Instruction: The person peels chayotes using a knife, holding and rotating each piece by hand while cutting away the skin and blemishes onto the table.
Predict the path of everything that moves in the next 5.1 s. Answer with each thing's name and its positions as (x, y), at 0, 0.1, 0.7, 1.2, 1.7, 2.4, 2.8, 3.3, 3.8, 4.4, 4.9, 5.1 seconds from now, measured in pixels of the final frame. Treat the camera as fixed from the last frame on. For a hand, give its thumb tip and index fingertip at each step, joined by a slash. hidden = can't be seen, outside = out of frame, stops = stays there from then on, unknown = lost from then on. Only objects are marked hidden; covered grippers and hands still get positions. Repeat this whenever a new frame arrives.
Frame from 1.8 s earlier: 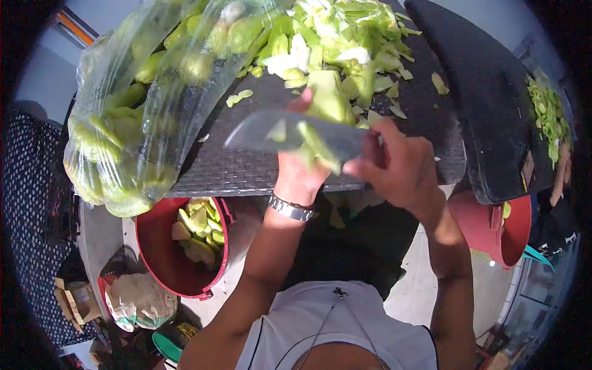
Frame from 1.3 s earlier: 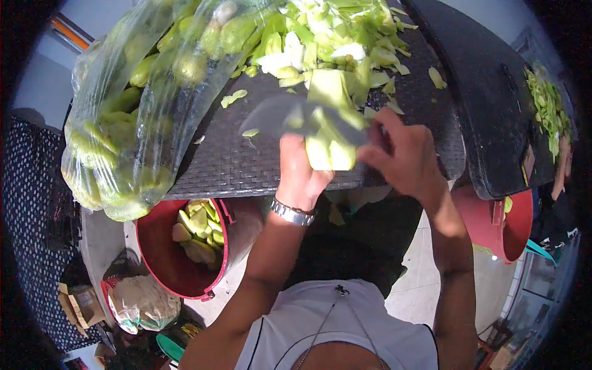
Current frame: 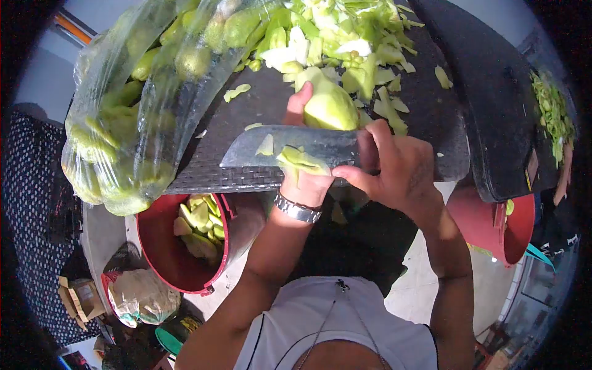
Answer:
peeled pale green chayote: (328, 104) (329, 106) (324, 118) (328, 113) (332, 128) (330, 115) (328, 116) (328, 112) (327, 134) (296, 113) (314, 105) (312, 103)
large knife with red handle: (313, 150) (315, 154) (330, 113) (324, 123) (328, 106) (317, 121) (319, 127) (313, 123) (361, 98) (364, 60) (295, 144) (299, 144)
left hand: (300, 88)/(332, 88) (305, 87)/(331, 88) (300, 98)/(322, 90) (288, 99)/(313, 87) (297, 104)/(335, 97) (294, 97)/(326, 92) (286, 97)/(319, 91) (282, 99)/(311, 88) (298, 103)/(339, 107) (265, 90)/(310, 82) (289, 100)/(322, 94) (283, 94)/(313, 88)
right hand: (337, 172)/(370, 138) (339, 175)/(370, 140) (359, 143)/(386, 126) (354, 156)/(383, 136) (365, 137)/(381, 113) (356, 140)/(372, 119) (358, 146)/(372, 120) (355, 144)/(370, 120) (385, 116)/(398, 95) (390, 87)/(383, 73) (321, 175)/(353, 141) (333, 165)/(360, 135)

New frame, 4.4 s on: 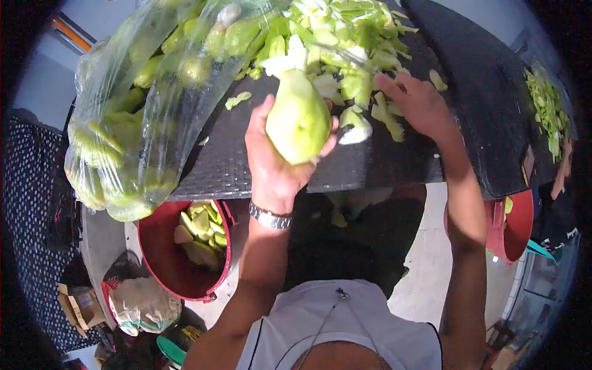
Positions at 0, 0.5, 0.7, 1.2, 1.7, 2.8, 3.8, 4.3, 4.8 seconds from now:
peeled pale green chayote: (298, 118) (315, 111) (312, 109) (301, 106) (303, 110) (315, 110) (326, 104) (323, 117) (323, 126)
large knife with red handle: (361, 67) (297, 149) (301, 148) (310, 117) (348, 78) (318, 121) (306, 141) (358, 83) (368, 79)
left hand: (267, 97)/(311, 89) (291, 106)/(322, 100) (285, 100)/(313, 95) (271, 98)/(290, 83) (276, 90)/(302, 85) (280, 93)/(307, 86) (283, 101)/(315, 89) (294, 100)/(327, 95) (309, 128)/(337, 112)
right hand: (386, 92)/(379, 79) (323, 177)/(352, 144) (333, 168)/(359, 138) (334, 139)/(365, 122) (374, 116)/(380, 100) (354, 152)/(378, 131) (342, 167)/(365, 137) (384, 115)/(402, 115) (391, 100)/(406, 91)

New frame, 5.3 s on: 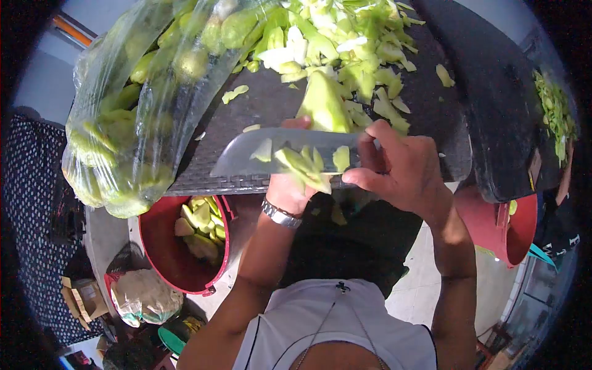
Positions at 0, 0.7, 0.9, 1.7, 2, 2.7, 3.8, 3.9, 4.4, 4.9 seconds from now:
peeled pale green chayote: (324, 115) (333, 138) (327, 133) (339, 116) (342, 121) (338, 115) (339, 123) (340, 136) (344, 124) (335, 105)
large knife with red handle: (305, 154) (320, 136) (378, 64) (319, 164) (320, 172) (323, 156) (368, 86) (344, 107) (364, 79) (396, 79)
left hand: (294, 119)/(321, 115) (283, 121)/(342, 114) (288, 132)/(343, 109) (301, 93)/(349, 94) (310, 95)/(356, 100) (311, 100)/(343, 97) (304, 98)/(338, 92) (304, 101)/(337, 91) (319, 98)/(348, 94) (330, 113)/(344, 95)
right hand: (346, 171)/(375, 146) (368, 150)/(384, 123) (401, 88)/(411, 90) (349, 192)/(378, 148) (352, 199)/(381, 148) (362, 181)/(386, 154) (387, 142)/(406, 139) (374, 151)/(395, 146) (354, 139)/(370, 133) (373, 146)/(384, 133)

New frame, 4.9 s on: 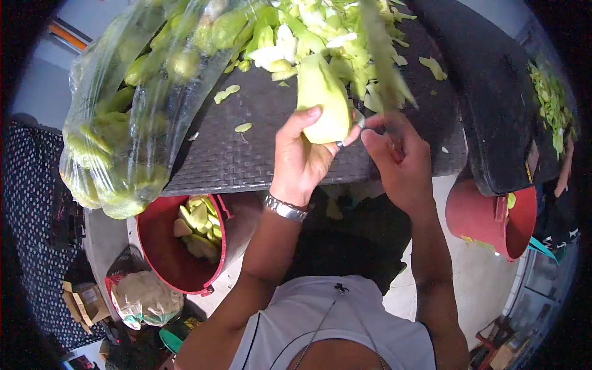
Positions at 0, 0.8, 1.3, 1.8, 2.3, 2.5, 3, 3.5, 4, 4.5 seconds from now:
peeled pale green chayote: (323, 100) (330, 119) (326, 128) (328, 135) (332, 119) (331, 122) (328, 139) (329, 138) (294, 133) (279, 133)
large knife with red handle: (384, 72) (315, 166) (371, 85) (332, 122) (306, 155) (312, 163) (367, 76) (353, 81) (433, 93) (446, 101)
left hand: (317, 108)/(332, 90) (306, 97)/(343, 92) (311, 120)/(336, 101) (322, 149)/(322, 91) (341, 179)/(320, 90) (320, 114)/(325, 86) (344, 181)/(329, 100) (341, 168)/(335, 114) (281, 137)/(306, 111) (241, 132)/(288, 102)
right hand: (362, 140)/(374, 126) (340, 199)/(373, 147) (386, 121)/(399, 123) (361, 143)/(386, 126) (346, 179)/(372, 145) (349, 184)/(373, 141) (384, 108)/(400, 104) (380, 118)/(397, 102) (432, 110)/(453, 102) (405, 199)/(412, 196)

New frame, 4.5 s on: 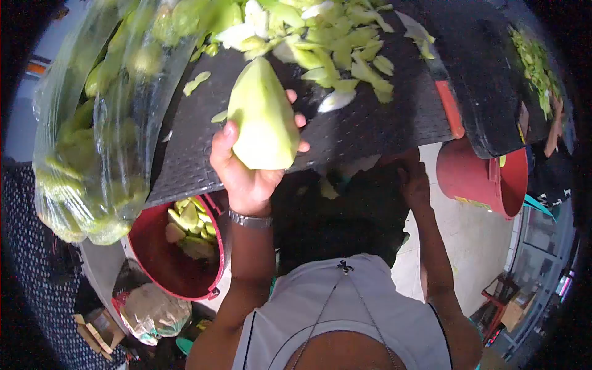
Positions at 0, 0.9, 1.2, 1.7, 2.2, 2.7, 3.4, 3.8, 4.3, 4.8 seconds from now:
peeled pale green chayote: (263, 117) (257, 117) (255, 117) (261, 109) (258, 109) (258, 114) (275, 95) (277, 82) (266, 84) (277, 69)
large knife with red handle: (435, 69) (435, 69) (435, 69) (435, 69) (435, 69) (435, 69) (429, 62) (438, 57) outside (363, 6)
pile of green chayote peels: (310, 30) (310, 30) (310, 30) outside outside outside stops
left hand: (219, 124)/(268, 80) (211, 123)/(261, 80) (214, 125)/(261, 81) (224, 123)/(272, 79) (224, 124)/(271, 78) (222, 123)/(269, 81) (234, 72)/(277, 56) (241, 48)/(276, 37) (227, 51)/(256, 39) (241, 47)/(263, 36)
right hand: (400, 168)/(406, 164) (318, 228)/(313, 222) (358, 72)/(383, 27) outside outside (329, 101)/(323, 77) (435, 97)/(444, 89) (442, 85)/(427, 94) (349, 3)/(340, 14) (361, 21)/(341, 29)

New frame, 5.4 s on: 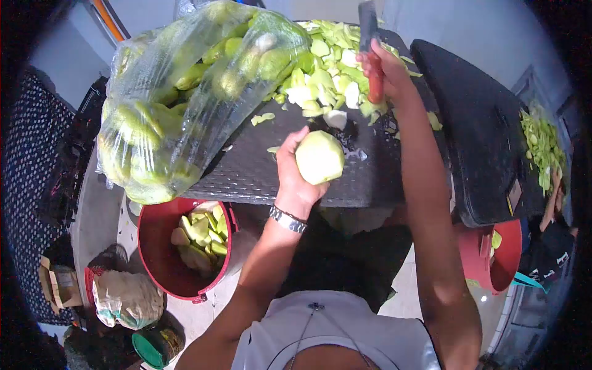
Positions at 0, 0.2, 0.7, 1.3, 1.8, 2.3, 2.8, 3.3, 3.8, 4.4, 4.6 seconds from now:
peeled pale green chayote: (319, 157) (317, 159) (318, 138) (331, 137) (333, 139) (342, 149) (346, 154) (356, 152) (355, 148) (353, 131) (342, 140)
large knife with red handle: (371, 44) (344, 49) (359, 109) (343, 129) (348, 130) (353, 133) (361, 142) (367, 159) (358, 136) (372, 148) (382, 134)
left hand: (301, 129)/(319, 134) (299, 131)/(321, 135) (295, 115)/(313, 111) (311, 112)/(328, 106) (312, 113)/(330, 110) (320, 117)/(333, 116) (323, 114)/(331, 114) (360, 120)/(357, 87) (364, 139)/(361, 123) (349, 145)/(344, 107) (344, 150)/(325, 113)
right hand: (376, 37)/(364, 54) (349, 45)/(340, 55) (378, 122)/(354, 133) (356, 176)/(353, 163) (360, 171)/(357, 148) (371, 173)/(356, 157) (370, 179)/(352, 178) (368, 178)/(371, 175) (365, 174)/(370, 171) (376, 163)/(372, 176) (388, 166)/(388, 157)

